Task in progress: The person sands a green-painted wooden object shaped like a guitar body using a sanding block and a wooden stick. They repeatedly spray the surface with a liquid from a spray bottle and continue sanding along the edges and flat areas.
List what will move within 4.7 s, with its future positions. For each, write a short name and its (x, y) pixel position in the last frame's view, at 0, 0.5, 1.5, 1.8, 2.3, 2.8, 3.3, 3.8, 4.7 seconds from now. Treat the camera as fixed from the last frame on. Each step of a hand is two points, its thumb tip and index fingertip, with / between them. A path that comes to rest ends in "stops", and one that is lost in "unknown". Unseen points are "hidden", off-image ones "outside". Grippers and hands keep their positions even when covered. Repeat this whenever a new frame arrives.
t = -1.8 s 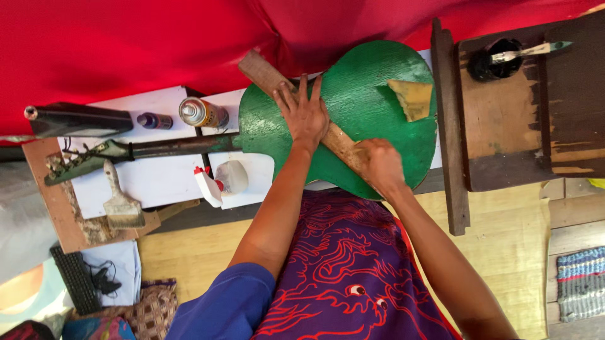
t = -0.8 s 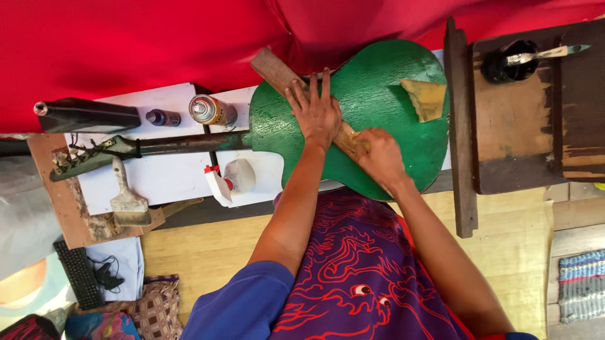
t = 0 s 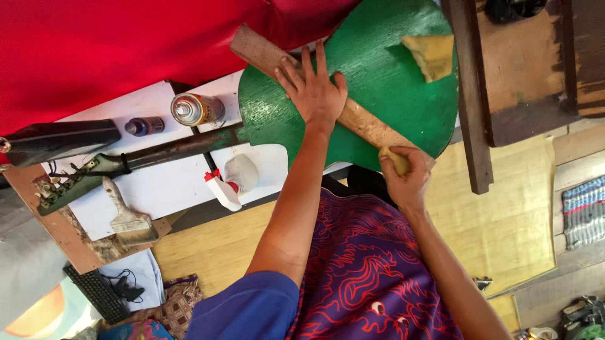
flat wooden plank: (331, 99) (322, 88) (332, 97) stops
small yellow sanding sponge: (394, 160) (386, 174) (386, 192) (358, 217) (359, 224) (436, 207) (505, 212) (534, 205) (518, 208)
white spray bottle with red nozzle: (233, 182) (233, 182) (233, 182) (209, 166) (213, 173) (336, 207) (402, 221) (421, 232) (425, 238)
left hand: (334, 75)/(316, 41) (317, 64)/(295, 39) (233, 187)/(179, 192) (233, 167)/(180, 150) (209, 165)/(195, 150) (355, 179)/(346, 171) (416, 189)/(403, 183) (441, 202)/(427, 197) (448, 210)/(433, 205)
right hand: (385, 156)/(393, 150) (389, 168)/(393, 162) (393, 174)/(390, 179) (366, 202)/(362, 202) (368, 209)/(364, 208) (449, 188)/(443, 188) (515, 194)/(508, 195) (545, 187)/(539, 189) (526, 190)/(519, 191)

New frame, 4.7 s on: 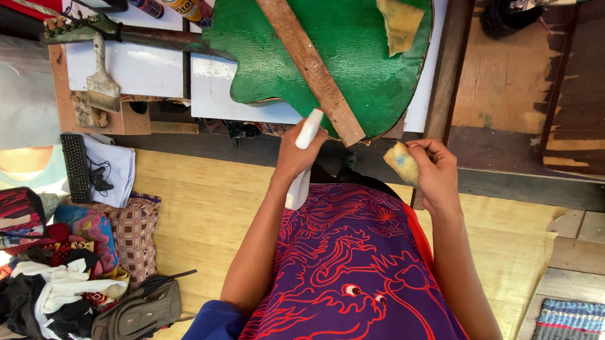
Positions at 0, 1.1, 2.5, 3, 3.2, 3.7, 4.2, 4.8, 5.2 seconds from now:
small yellow sanding sponge: (402, 162) (401, 158) (384, 144) (356, 121) (328, 105) (306, 97) (302, 94) (311, 59) (294, 51)
white spray bottle with red nozzle: (302, 161) (306, 167) (304, 171) (192, 132) (130, 92) (142, 37) (151, 39) (146, 52) (146, 52)
left hand: (325, 132)/(319, 129) (332, 145)/(324, 143) (333, 166)/(329, 160) (220, 132)/(215, 110) (147, 79)/(132, 65) (175, 38)/(149, 23) (187, 63)/(149, 34) (239, 56)/(238, 40) outside
right hand: (413, 144)/(407, 146) (412, 141)/(407, 141) (392, 128)/(388, 130) (363, 101)/(361, 102) (335, 83)/(333, 85) (318, 78)/(317, 79) (315, 76)/(320, 77) (300, 57)/(315, 50) (296, 62)/(291, 46)

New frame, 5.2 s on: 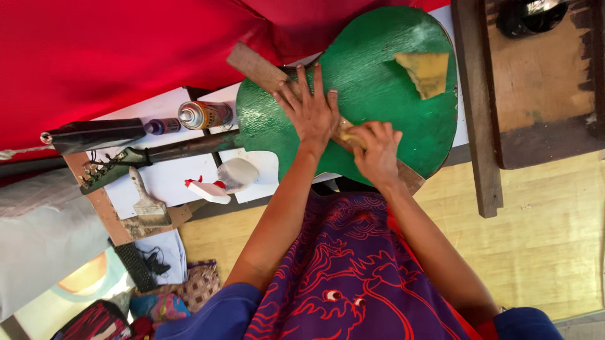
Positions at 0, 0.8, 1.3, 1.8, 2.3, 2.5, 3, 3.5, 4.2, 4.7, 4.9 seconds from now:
small yellow sanding sponge: (353, 138) (408, 174) (349, 137) (341, 130) (348, 106) (356, 125) (426, 176) (434, 188) (417, 147) (410, 130) (425, 119)
left hand: (334, 90)/(317, 61) (325, 96)/(316, 64) (324, 97)/(317, 68) (323, 91)/(310, 67) (320, 91)/(306, 67) (326, 94)/(307, 67) (329, 97)/(311, 67) (334, 94)/(310, 67) (336, 91)/(318, 72) (317, 88)/(297, 69) (301, 113)/(290, 104)
right hand: (357, 145)/(350, 135) (403, 177)/(399, 170) (345, 134)/(349, 129) (341, 130)/(339, 124) (339, 108)/(341, 102) (351, 130)/(349, 125) (420, 175)/(422, 170) (429, 182)/(439, 179) (411, 146)/(420, 138) (408, 135)/(408, 121) (418, 115)/(420, 99)

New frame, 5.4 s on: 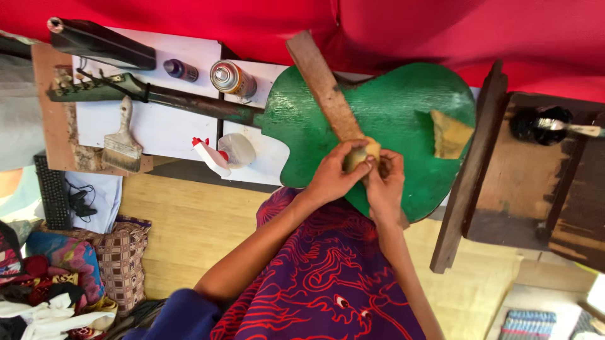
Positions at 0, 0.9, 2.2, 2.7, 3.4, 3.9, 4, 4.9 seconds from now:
flat wooden plank: (348, 130) (353, 143) (352, 145) (356, 145) stops
small yellow sanding sponge: (362, 155) (351, 118) (331, 127) (317, 71) (317, 54) (307, 57) (310, 71) (293, 90)
left hand: (368, 166)/(363, 142) (346, 119)/(349, 115) (333, 138)/(335, 123) (317, 77)/(315, 62) (312, 68)/(313, 51) (304, 70)/(306, 53) (307, 80)/(310, 65) (294, 100)/(293, 78)
right hand: (370, 160)/(376, 154) (352, 167)/(374, 154) stops

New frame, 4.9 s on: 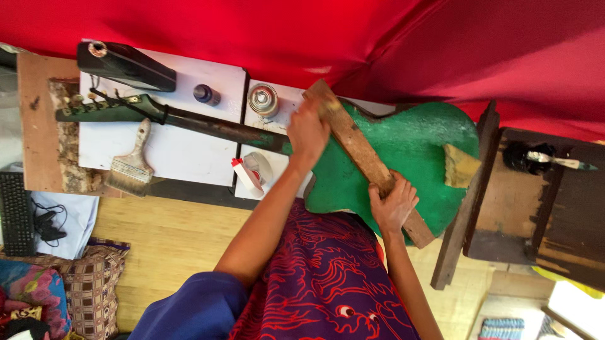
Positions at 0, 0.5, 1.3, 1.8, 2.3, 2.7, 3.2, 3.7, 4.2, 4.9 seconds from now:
flat wooden plank: (370, 162) (369, 161) (383, 168) (378, 166) (379, 164) (377, 163) (383, 171) (396, 183) (391, 181) (386, 172)
small yellow sanding sponge: (321, 107) (361, 132) (356, 129) (357, 150) (372, 141) (330, 128) (387, 173) (408, 179) (371, 247) (345, 221)
left hand: (321, 116)/(323, 95) (360, 154)/(367, 136) (345, 142)/(353, 121) (357, 158)/(368, 150) (364, 145)/(377, 140) (338, 141)/(340, 133) (382, 184)/(390, 174) (404, 179)/(414, 172) (374, 250)/(367, 237) (349, 225)/(344, 211)
right hand: (374, 184)/(393, 171) (374, 187)/(393, 173) (379, 187)/(399, 173) (377, 188)/(397, 175) (378, 187)/(399, 174) (374, 188)/(396, 172) (403, 228)/(423, 203) (415, 246)/(428, 224) (410, 250)/(425, 222) (433, 230)/(434, 213)

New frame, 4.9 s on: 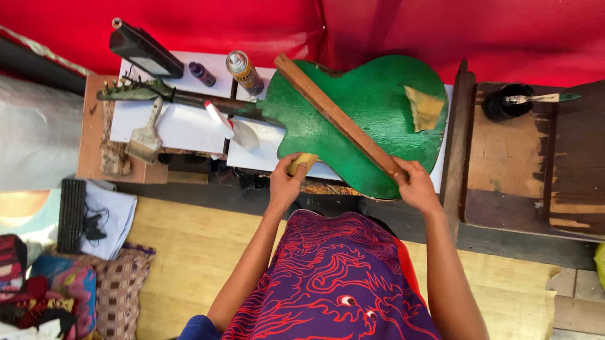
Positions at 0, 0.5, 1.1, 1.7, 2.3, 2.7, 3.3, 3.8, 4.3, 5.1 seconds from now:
flat wooden plank: (342, 119) (342, 115) (347, 114) (335, 87) (343, 118) (344, 145) (342, 123) (350, 109) (363, 115) (357, 120)
small yellow sanding sponge: (302, 163) (349, 146) (294, 64) (333, 136) (316, 185) (276, 227) (335, 184) (397, 157) (338, 105) (371, 147)
left hand: (304, 165)/(301, 155) (353, 151)/(351, 136) (303, 70)/(292, 60) (341, 136)/(332, 129) (322, 185)/(313, 177) (275, 223)/(272, 217) (306, 192)/(307, 184) (328, 107)/(320, 72) (334, 105)/(329, 72) (338, 113)/(329, 82)
right hand: (395, 172)/(395, 156) (368, 167)/(382, 140) (380, 159)/(383, 135) (375, 136)/(378, 112) (382, 151)/(381, 138) (374, 178)/(377, 165) (333, 187)/(351, 176) (393, 155)/(401, 150) (336, 110)/(342, 104) (369, 145)/(373, 144)

